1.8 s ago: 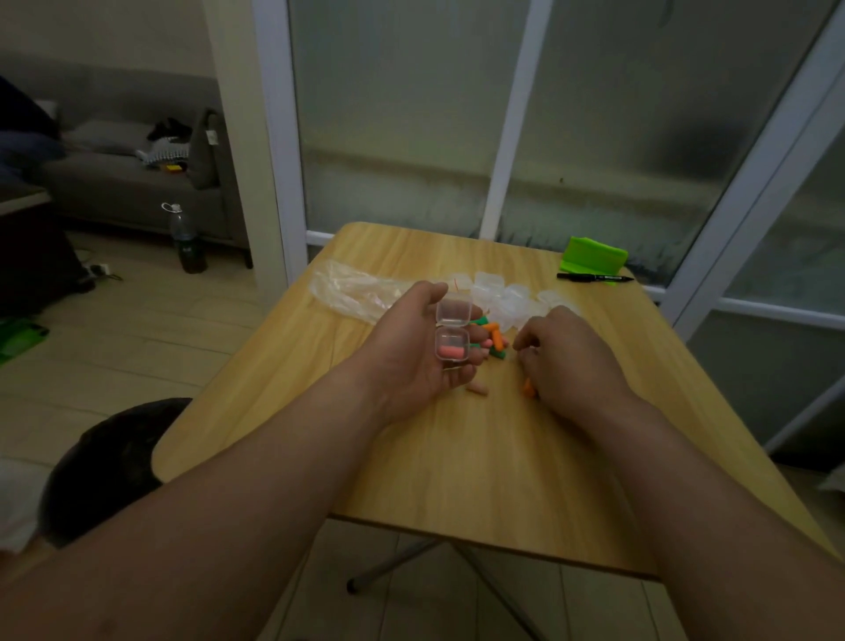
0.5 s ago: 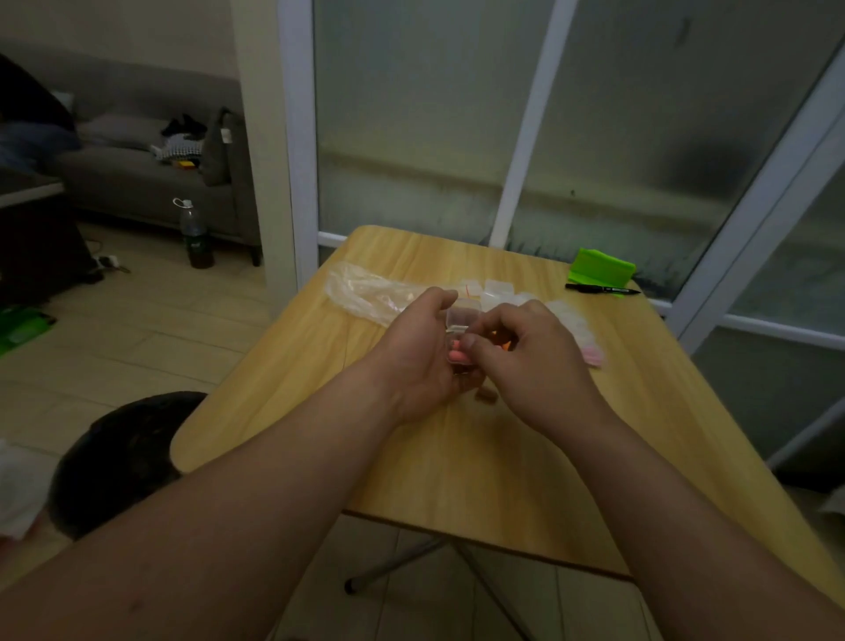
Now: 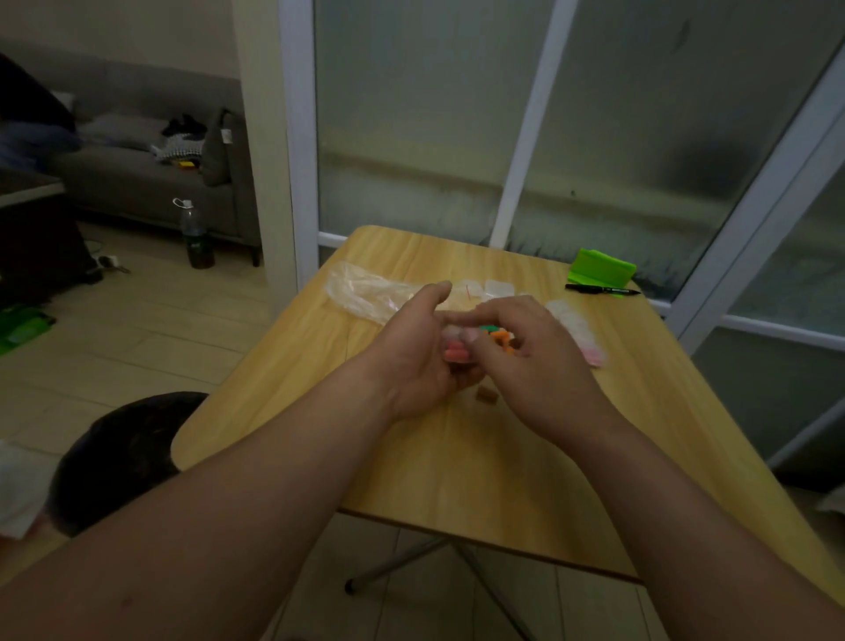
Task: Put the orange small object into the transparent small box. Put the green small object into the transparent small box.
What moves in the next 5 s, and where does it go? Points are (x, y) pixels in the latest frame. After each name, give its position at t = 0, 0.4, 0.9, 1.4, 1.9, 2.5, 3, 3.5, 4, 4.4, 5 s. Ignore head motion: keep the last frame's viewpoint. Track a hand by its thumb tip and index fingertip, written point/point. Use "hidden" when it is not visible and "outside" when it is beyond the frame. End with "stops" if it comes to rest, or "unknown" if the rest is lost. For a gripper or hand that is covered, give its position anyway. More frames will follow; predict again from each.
small transparent box: (457, 348) (483, 351) (524, 345) (639, 354) (621, 359) stops
small transparent box: hidden hidden hidden hidden hidden hidden hidden (582, 291) (496, 334) (495, 345) (484, 359)
left hand: (456, 290)/(498, 328) (488, 346)/(510, 346) (527, 350)/(547, 346) (522, 283)/(525, 286) (518, 277)/(523, 279) (497, 260)/(529, 277) (485, 241)/(512, 259) (492, 258)/(490, 254) (503, 327)/(508, 318) (502, 347)/(507, 332) (477, 345)/(494, 340)
right hand: (464, 333)/(458, 319) (474, 351)/(493, 333) (517, 361)/(518, 332) (623, 355)/(639, 340) (612, 365)/(624, 342) (620, 343)/(631, 337) (573, 321)/(612, 335) (578, 276)/(582, 282) (492, 328)/(491, 339) (496, 339)/(493, 353) (495, 349)/(497, 351)

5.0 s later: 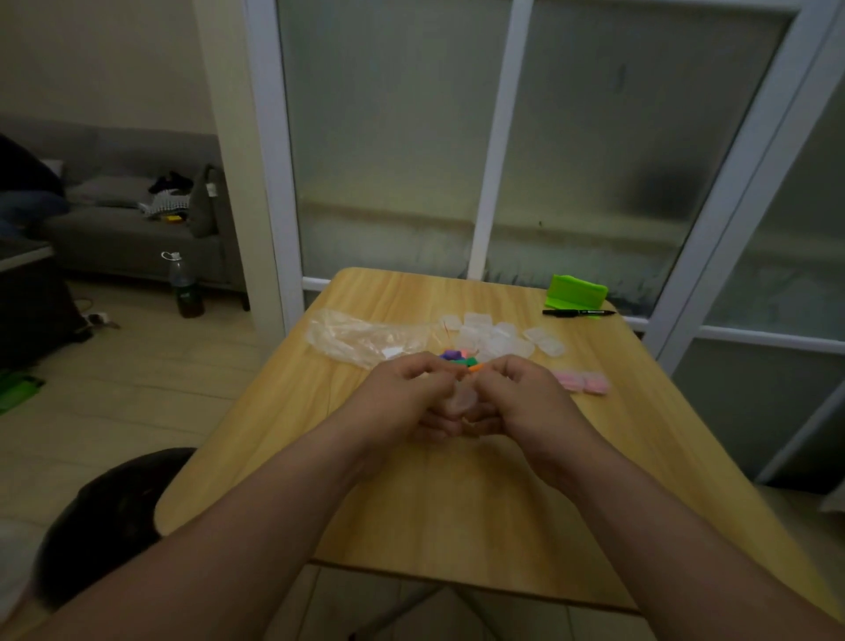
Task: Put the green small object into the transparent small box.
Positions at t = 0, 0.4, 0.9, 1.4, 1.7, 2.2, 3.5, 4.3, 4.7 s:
small transparent box: (459, 397) (457, 378) (433, 401) (386, 372) (392, 375) (392, 382) (426, 389) (443, 392) (457, 394)
orange earplug: hidden hidden hidden hidden hidden hidden (424, 390) (444, 401) (457, 403)
orange earplug: (519, 425) (519, 425) (519, 425) (519, 425) (519, 425) (519, 425) (519, 425) (519, 425) (511, 403)
left hand: (451, 384)/(468, 378) (447, 380)/(452, 367) (445, 379)/(462, 387) (379, 337)/(413, 347) (396, 349)/(417, 351) (401, 342)/(423, 358) (426, 345)/(460, 362) (443, 343)/(471, 364) (455, 347)/(479, 368)
right hand: (470, 385)/(473, 387) (471, 361)/(468, 363) (460, 360)/(448, 358) (490, 363)/(480, 365) (491, 374)/(483, 374) (462, 381)/(455, 364) (427, 390)/(437, 392) (531, 394)/(533, 397) (512, 421)/(525, 417)

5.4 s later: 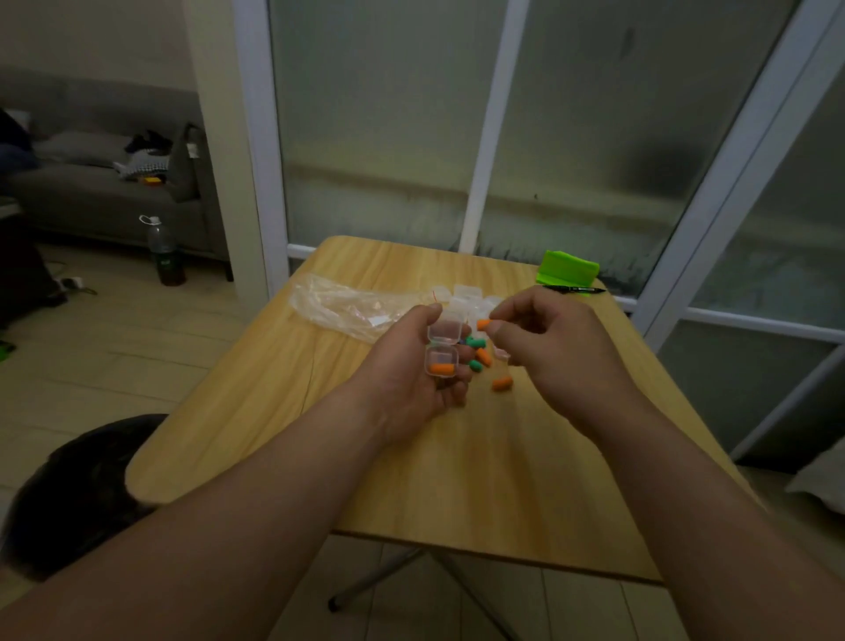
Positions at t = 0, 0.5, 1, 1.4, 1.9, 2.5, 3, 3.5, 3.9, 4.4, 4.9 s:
small transparent box: (442, 359) (439, 355) (442, 358) (430, 352) (453, 352) (482, 333) (509, 357) (506, 365) (508, 367) (508, 367) hidden
orange earplug: (442, 367) (436, 364) (441, 366) (430, 361) (453, 350) (481, 336) (507, 360) (505, 369) (508, 369) hidden hidden
orange earplug: (483, 324) (434, 352) (441, 356) (431, 355) (454, 344) (482, 332) (509, 356) (506, 364) (507, 364) hidden hidden
left hand: (441, 311)/(471, 334) (437, 309)/(466, 333) (437, 304)/(472, 332) (421, 288)/(463, 330) (460, 351)/(477, 344) (471, 330)/(489, 340) (437, 302)/(450, 315) (432, 299)/(445, 313) (416, 284)/(435, 302) (415, 275)/(433, 293) (455, 312)/(460, 305)
right hand: (490, 326)/(494, 322) (442, 350)/(446, 348) (472, 325)/(471, 309) (435, 363)/(437, 348) (452, 360)/(465, 306) (483, 343)/(486, 320) (511, 365)/(516, 347) (509, 363)/(514, 347) (515, 330)/(513, 318) (481, 314)/(494, 302) (472, 300)/(470, 312)

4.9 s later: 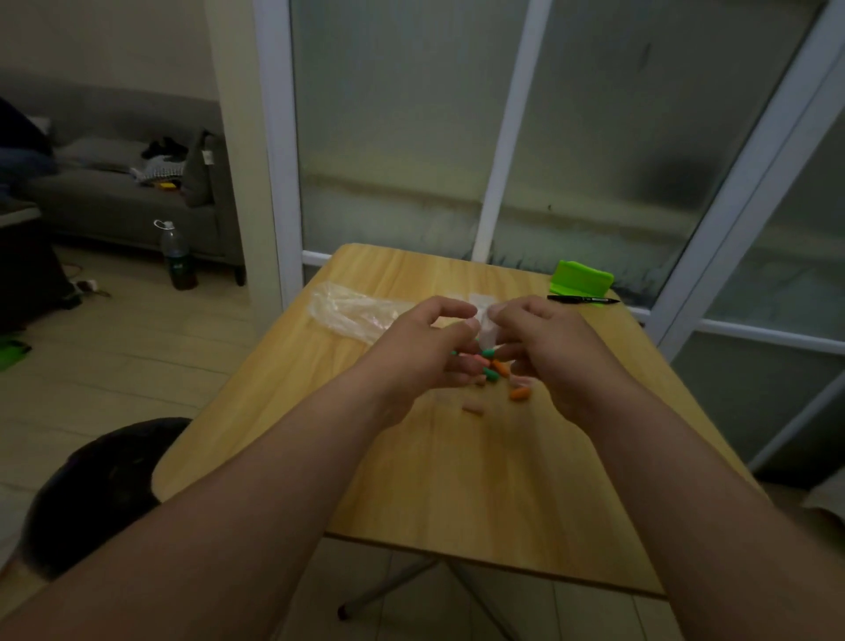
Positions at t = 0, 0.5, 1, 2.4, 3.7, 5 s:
small transparent box: (486, 326) (485, 345) (477, 362) (451, 367) (449, 365) (421, 346)
orange earplug: (520, 394) (520, 394) (520, 394) (520, 394) (447, 372) (420, 354)
left hand: (476, 323)/(480, 315) (486, 347)/(495, 336) (476, 357)/(491, 350) (445, 330)/(480, 345) (443, 329)/(483, 347) (409, 304)/(445, 324)
right hand: (492, 311)/(490, 322) (485, 330)/(488, 348) (480, 345)/(486, 356) (525, 384)/(515, 379) (454, 374)/(461, 373) (505, 352)/(490, 344)

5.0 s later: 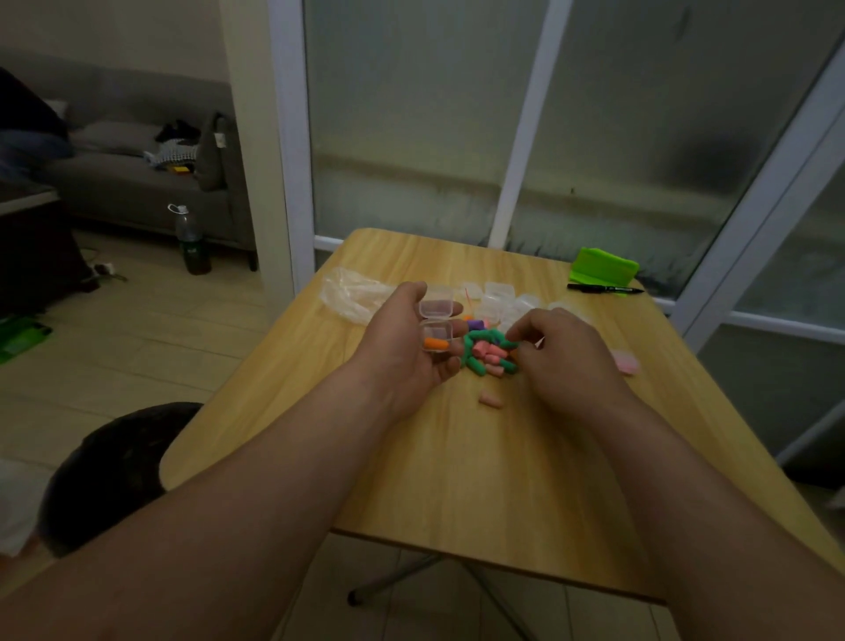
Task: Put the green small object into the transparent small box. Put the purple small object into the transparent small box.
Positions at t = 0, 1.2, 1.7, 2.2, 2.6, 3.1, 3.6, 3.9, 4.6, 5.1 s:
small transparent box: (437, 336) (470, 351) (469, 357) (461, 349) (489, 354) (496, 350) (612, 353) (584, 372) (569, 372) (574, 376)
orange earplug: (436, 344) (469, 361) (470, 367) (461, 359) (506, 358) (560, 357) (613, 356) (583, 376) (569, 376) (574, 380)
orange earplug: hidden (487, 331) (469, 355) (461, 351) (505, 351) (560, 350) (613, 350) (585, 371) (570, 370) (574, 374)
left hand: (425, 291)/(463, 313) (460, 306)/(496, 334) (465, 307)/(495, 338) (451, 293)/(498, 332) (491, 356)/(517, 343) (509, 363)/(522, 347) (517, 312)/(523, 314) (511, 307)/(513, 310) (494, 300)/(501, 303) (470, 268)/(487, 266)
right hand: (525, 343)/(508, 335) (497, 335)/(495, 330) (485, 348)/(480, 342) (476, 341)/(471, 333) (481, 353)/(492, 307) (501, 370)/(508, 328) (613, 361)/(621, 334) (590, 381)/(596, 355) (593, 362)/(593, 350) (597, 325)/(599, 314)

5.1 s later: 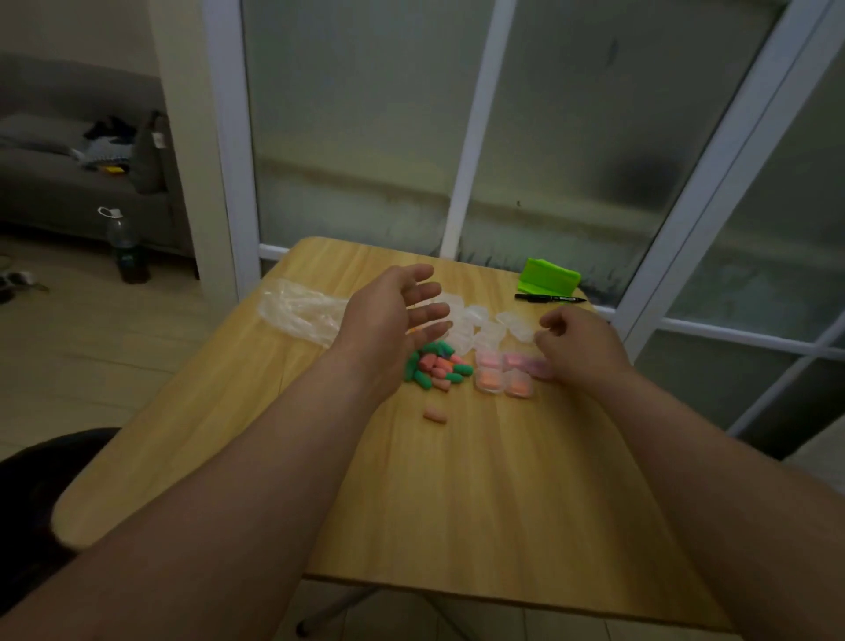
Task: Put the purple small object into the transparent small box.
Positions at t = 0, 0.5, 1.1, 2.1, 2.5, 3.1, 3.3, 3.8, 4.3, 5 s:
small transparent box: hidden hidden (444, 341) (439, 384) (392, 367) (361, 355) (363, 355) (405, 376) (397, 372) (345, 352)
pale peach earplug: (434, 416) (434, 416) (434, 416) (434, 416) (434, 416) (431, 414) (432, 412) (415, 360) (396, 382) (343, 361)
left hand: (413, 280)/(430, 278) (406, 276)/(421, 279) (450, 334)/(455, 326) (444, 416)/(474, 389) (387, 313)/(435, 348) (348, 305)/(391, 325) (349, 307)/(392, 329) (393, 327)/(444, 350) (384, 322)/(441, 349) (329, 303)/(375, 321)
right hand: (541, 335)/(542, 323) (524, 328)/(525, 308) (449, 326)/(448, 331) (452, 331)/(441, 338) (459, 319)/(446, 337) (426, 413)/(436, 403) (429, 412)/(439, 407) (418, 360)/(424, 363) (401, 378)/(398, 368) (437, 373)/(448, 372)

